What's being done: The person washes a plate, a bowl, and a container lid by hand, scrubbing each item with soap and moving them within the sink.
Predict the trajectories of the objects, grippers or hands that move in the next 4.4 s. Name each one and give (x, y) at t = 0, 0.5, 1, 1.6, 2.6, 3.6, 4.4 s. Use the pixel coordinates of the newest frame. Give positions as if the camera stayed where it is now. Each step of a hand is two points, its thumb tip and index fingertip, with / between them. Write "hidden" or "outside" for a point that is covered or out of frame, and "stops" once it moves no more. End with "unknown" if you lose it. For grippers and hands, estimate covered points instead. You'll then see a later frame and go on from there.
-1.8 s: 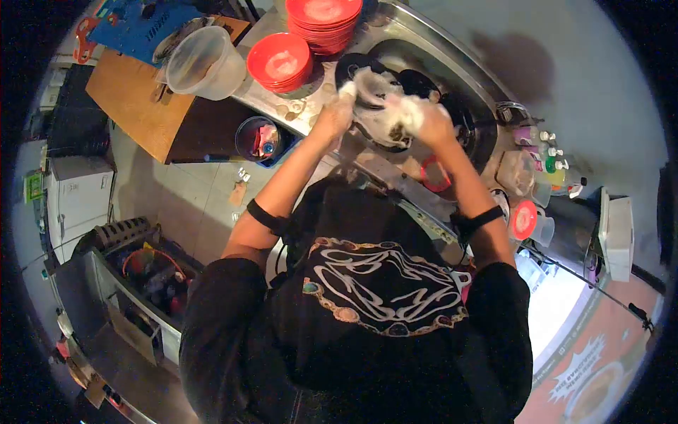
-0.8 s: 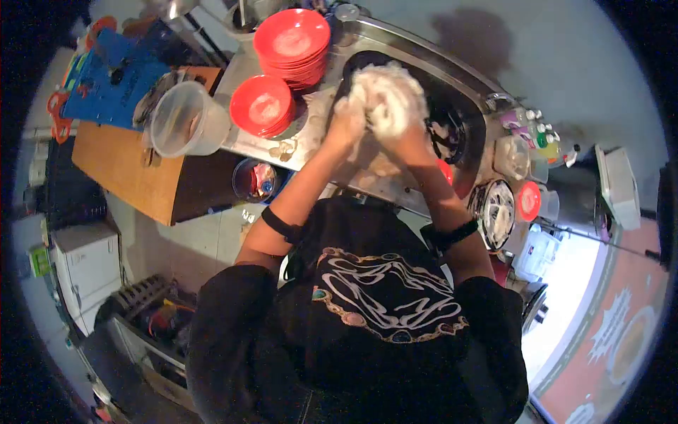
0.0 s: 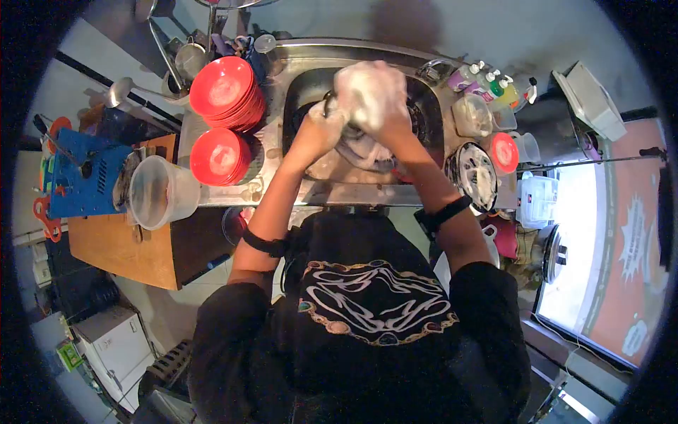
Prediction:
large black plate: (366, 129) (341, 103) (358, 71) (328, 88) (366, 121) (348, 88) (363, 120)
soapy pink sponge: (362, 87) (369, 60) (404, 77) (389, 93) (369, 91) (338, 106) (383, 52)
left hand: (340, 108)/(337, 107) (310, 92)/(304, 84) (326, 87)/(335, 86) (301, 88)/(326, 86) (342, 98)/(340, 99) (317, 81)/(322, 78) (344, 105)/(347, 94)
right hand: (358, 100)/(356, 81) (359, 77)/(364, 58) (382, 81)/(380, 69) (360, 97)/(365, 76) (344, 101)/(349, 82) (324, 115)/(330, 92) (371, 63)/(379, 55)

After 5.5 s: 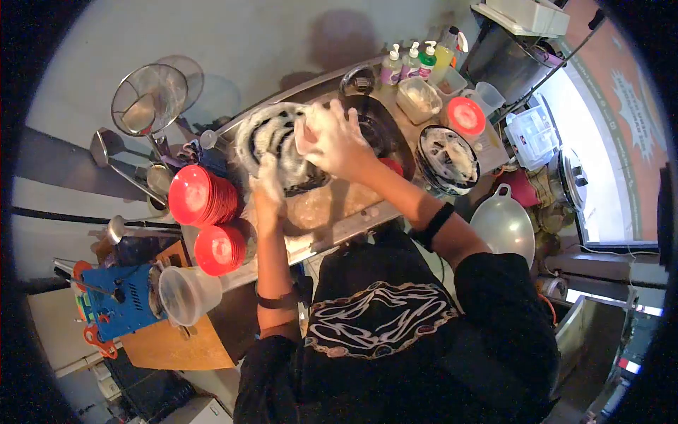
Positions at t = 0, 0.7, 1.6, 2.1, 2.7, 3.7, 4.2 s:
large black plate: (282, 146) (313, 144) (366, 143) (348, 114) (359, 90) (383, 90) (369, 113)
soapy pink sponge: (309, 131) (314, 159) (360, 127) (368, 79) (404, 88) (429, 113) (408, 90)
left hand: (268, 154)/(277, 149) (270, 148)/(281, 145) (347, 144)/(340, 141) (319, 113)/(316, 115) (328, 100)/(326, 101) (379, 122)/(378, 132) (361, 118)/(362, 133)
right hand: (310, 158)/(304, 129) (326, 160)/(318, 145) (368, 143)/(359, 120) (358, 94)/(354, 81) (381, 96)/(373, 83) (409, 110)/(406, 99) (404, 97)/(401, 82)

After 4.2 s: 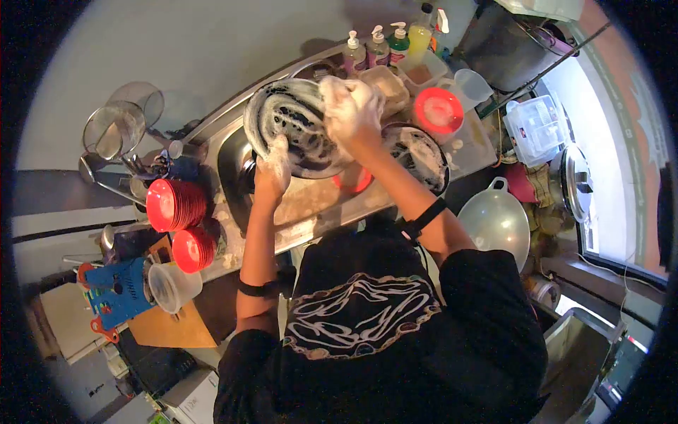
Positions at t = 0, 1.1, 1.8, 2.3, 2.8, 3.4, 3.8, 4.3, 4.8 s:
large black plate: (298, 127) (272, 153) (405, 158) stops
soapy pink sponge: (336, 98) (265, 174) (427, 162) (405, 163) (403, 160) (379, 85) (388, 88) (356, 70) (260, 186)
red bowl: (353, 176) (353, 176) (353, 176) (353, 176) (355, 171) (299, 189) (282, 205) (269, 190) (226, 189)
left hand: (283, 137)/(292, 148) (241, 154)/(253, 161) (383, 163)/(383, 158) (348, 176)/(345, 169) (347, 178)/(341, 180) (294, 196)/(292, 197) (274, 212)/(273, 206) (261, 198)/(260, 192) (217, 184)/(226, 175)
right hand: (330, 107)/(327, 89) (279, 176)/(265, 157) (423, 163)/(423, 148) (399, 159)/(401, 153) (400, 161)/(399, 149) (371, 88)/(372, 85) (385, 96)/(389, 98) (350, 78)/(346, 72) (258, 198)/(246, 189)

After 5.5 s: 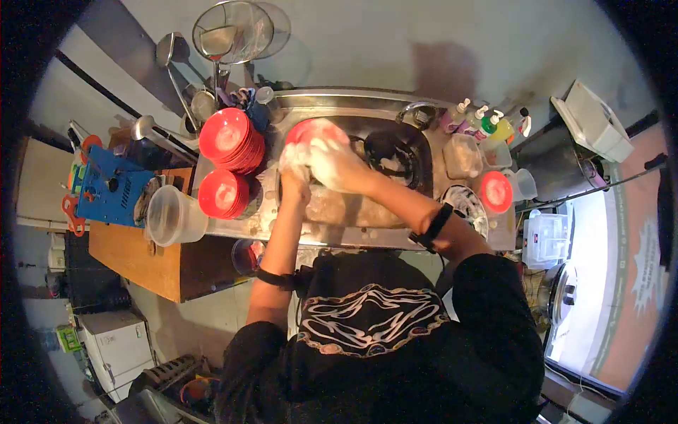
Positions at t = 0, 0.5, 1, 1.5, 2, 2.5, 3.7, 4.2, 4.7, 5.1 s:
soapy pink sponge: (321, 156) (344, 139) (350, 117) (353, 119) (337, 145) (351, 110) (336, 112) (352, 118) (323, 131) (310, 123)
red bowl: (316, 143) (320, 147) (336, 152) (314, 117) (331, 129) (339, 146) (319, 131) (317, 110) (309, 108) (299, 115)
left hand: (296, 149)/(302, 145) (293, 136)/(308, 132) (316, 148)/(318, 148) (293, 109)/(300, 102) (296, 114)/(319, 113) (310, 139)/(299, 132) (303, 112)/(300, 112) (279, 91)/(299, 85) (288, 110)/(303, 102) (285, 119)/(302, 101)
right hand: (313, 164)/(307, 150) (338, 161)/(328, 138) (344, 125)/(338, 113) (328, 113)/(334, 93) (337, 167)/(324, 148) (334, 123)/(339, 112) (322, 130)/(312, 108) (330, 98)/(323, 93) (311, 147)/(309, 126) (299, 136)/(305, 106)

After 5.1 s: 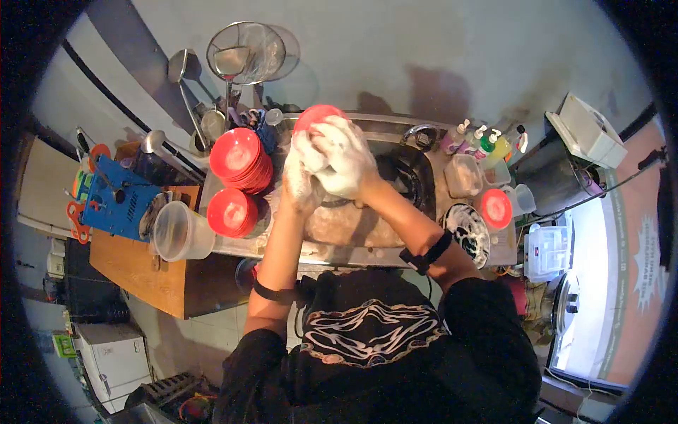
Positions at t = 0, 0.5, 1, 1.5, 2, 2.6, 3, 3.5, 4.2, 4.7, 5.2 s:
soapy pink sponge: (326, 144) (331, 120) (353, 133) (325, 168) (331, 174) (369, 144) (376, 129) (387, 122) (380, 130) (385, 150) (393, 162)
red bowl: (321, 136) (320, 149) (315, 140) (306, 157) (329, 156) (354, 156) (366, 176) (351, 149) (340, 141) (353, 156) (354, 167)
left hand: (302, 140)/(318, 123) (297, 145)/(324, 131) (272, 140)/(303, 125) (307, 146)/(318, 144) (308, 152)/(328, 144) (334, 144)/(344, 140) (356, 155)/(356, 147) (338, 137)/(339, 137) (324, 128)/(330, 127) (339, 138)/(340, 134) (343, 157)/(345, 162)
right hand: (316, 156)/(321, 128) (318, 133)/(320, 116) (336, 141)/(347, 122) (313, 170)/(316, 160) (325, 188)/(314, 174) (353, 164)/(355, 143) (363, 144)/(363, 123) (377, 135)/(377, 117) (360, 141)/(365, 119) (363, 159)/(366, 140) (374, 158)/(377, 146)

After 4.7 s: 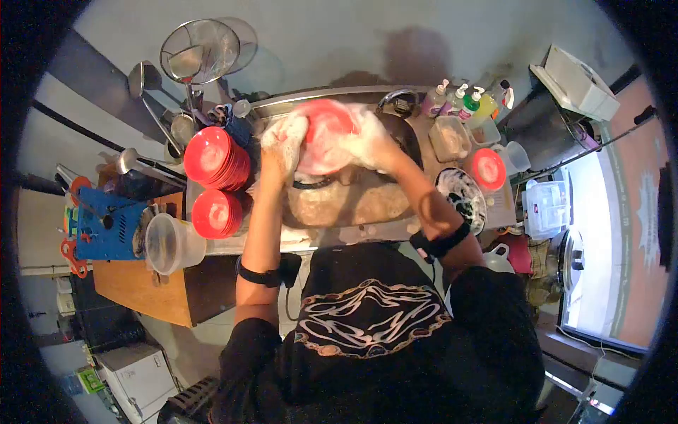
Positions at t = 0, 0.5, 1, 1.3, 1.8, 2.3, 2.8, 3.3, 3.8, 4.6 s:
soapy pink sponge: (356, 125) (365, 136) (390, 130) (363, 160) (389, 171) (499, 195) (503, 202) (504, 210) (502, 212) (455, 131)
red bowl: (322, 137) (323, 148) (368, 168) (355, 165) (363, 172) (472, 175) (490, 176) stops
small black plate: hidden hidden (329, 150) (329, 150) (329, 150) (329, 150) (329, 150) (329, 150) (317, 160) (294, 180)
left hand: (302, 121)/(304, 116) (312, 139)/(316, 143) (352, 172)/(355, 182) (346, 169)/(349, 172) (358, 166)/(355, 167) (404, 169)/(405, 178) (336, 190)/(341, 195) (326, 174)/(329, 179) (309, 168)/(304, 172) (278, 182)/(264, 180)
right hand: (332, 138)/(334, 118) (343, 136)/(345, 122) (387, 132)/(377, 128) (351, 175)/(352, 153) (387, 177)/(386, 154) (488, 181)/(487, 174) (499, 193)/(499, 187) (500, 199)/(500, 203) (492, 208)/(493, 208) (455, 133)/(455, 131)

